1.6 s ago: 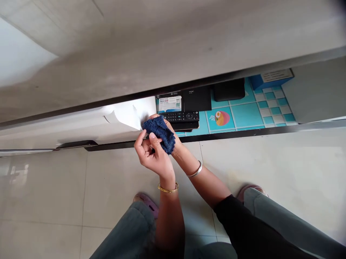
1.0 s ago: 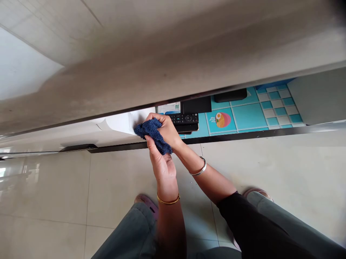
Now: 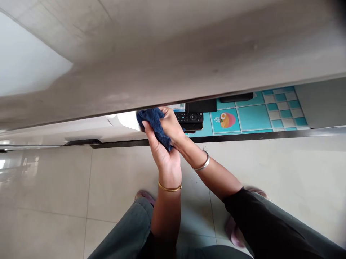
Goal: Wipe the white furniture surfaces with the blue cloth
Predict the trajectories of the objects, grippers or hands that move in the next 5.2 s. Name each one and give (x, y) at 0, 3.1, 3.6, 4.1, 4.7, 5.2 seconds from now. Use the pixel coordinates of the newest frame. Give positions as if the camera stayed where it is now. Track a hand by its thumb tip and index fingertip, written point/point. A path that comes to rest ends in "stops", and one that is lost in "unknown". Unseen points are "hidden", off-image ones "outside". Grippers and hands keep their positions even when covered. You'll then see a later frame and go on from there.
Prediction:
dark blue cloth: (155, 125) (158, 139) (158, 138) (155, 131) (157, 132) (154, 137)
left hand: (143, 125)/(153, 114) (151, 132)/(159, 129) (143, 130)/(153, 117) (142, 128)/(152, 113) (148, 129)/(155, 121) (143, 130)/(153, 120)
right hand: (146, 123)/(153, 123) (150, 137)/(158, 138) unknown

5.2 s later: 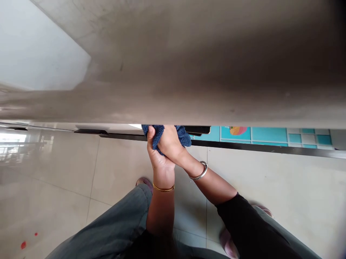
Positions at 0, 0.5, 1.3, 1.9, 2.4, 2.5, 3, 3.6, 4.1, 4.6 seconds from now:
dark blue cloth: (158, 135) (159, 123) (158, 127) (158, 133) (158, 121) (165, 128) (157, 122) (156, 130) (173, 135) (156, 132)
left hand: (148, 126)/(160, 117) (152, 120)/(165, 114) unknown
right hand: (147, 127)/(146, 131) (150, 113)/(152, 121) (145, 115)/(153, 125) (154, 127)/(149, 130) (152, 115)/(153, 119) (156, 122)/(156, 125) (152, 111)/(153, 116) (149, 121)/(151, 126) (164, 128)/(165, 127) (144, 123)/(146, 126)

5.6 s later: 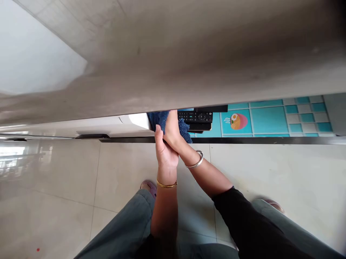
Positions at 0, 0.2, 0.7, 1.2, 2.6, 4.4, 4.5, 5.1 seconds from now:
dark blue cloth: (161, 121) (168, 131) (159, 121) (159, 119) (159, 133) (159, 127) (156, 118) (177, 128)
left hand: (156, 126)/(170, 116) (159, 133)/(172, 123) (151, 128)/(165, 117) (151, 131)/(162, 117) (153, 139)/(163, 124) (152, 135)/(162, 123) (151, 132)/(163, 119) (174, 134)/(177, 127)
right hand: (156, 119)/(156, 119) (161, 127)/(166, 131) (158, 117)/(154, 121) (157, 119)/(158, 124) (156, 128)/(150, 131) (154, 124)/(149, 126) (154, 118)/(148, 119) (168, 118)/(171, 125)

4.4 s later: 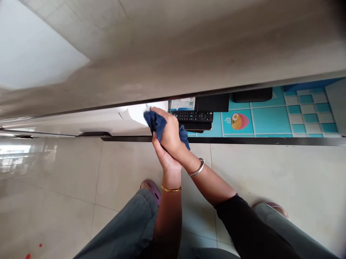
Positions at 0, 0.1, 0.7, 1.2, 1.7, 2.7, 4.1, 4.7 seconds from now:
dark blue cloth: (158, 124) (156, 116) (176, 126) (161, 131) (167, 122) (156, 120) (155, 117) (157, 126)
left hand: (152, 132)/(162, 121) (150, 129)/(163, 117) (173, 131)/(176, 125) (149, 137)/(159, 123) (155, 129)/(165, 119) (149, 130)/(159, 118) (149, 130)/(160, 118) (146, 134)/(157, 121)
right hand: (154, 122)/(149, 123) (154, 115)/(148, 116) (167, 115)/(170, 122) (155, 129)/(166, 129) (154, 113)/(168, 120) (150, 111)/(159, 117) (151, 109)/(148, 111) (152, 118)/(158, 124)

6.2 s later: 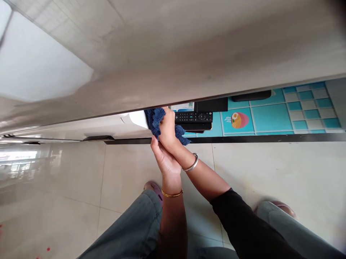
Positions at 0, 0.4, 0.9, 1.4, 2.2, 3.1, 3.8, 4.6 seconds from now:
dark blue cloth: (156, 121) (157, 133) (172, 128) (159, 135) (163, 131) (161, 129) (165, 135) (166, 127)
left hand: (150, 135)/(160, 124) (152, 142)/(162, 131) (162, 138)/(172, 129) (157, 145)/(170, 131) (161, 142)/(168, 141) (160, 143)/(166, 142) (159, 143)/(169, 134) (159, 134)/(166, 126)
right hand: (156, 115)/(152, 116) (155, 128)/(161, 133) (168, 124)/(171, 125) (156, 130)/(164, 137) (152, 123)/(165, 131) (149, 118)/(165, 128) (154, 127)/(167, 134) (153, 120)/(167, 126)

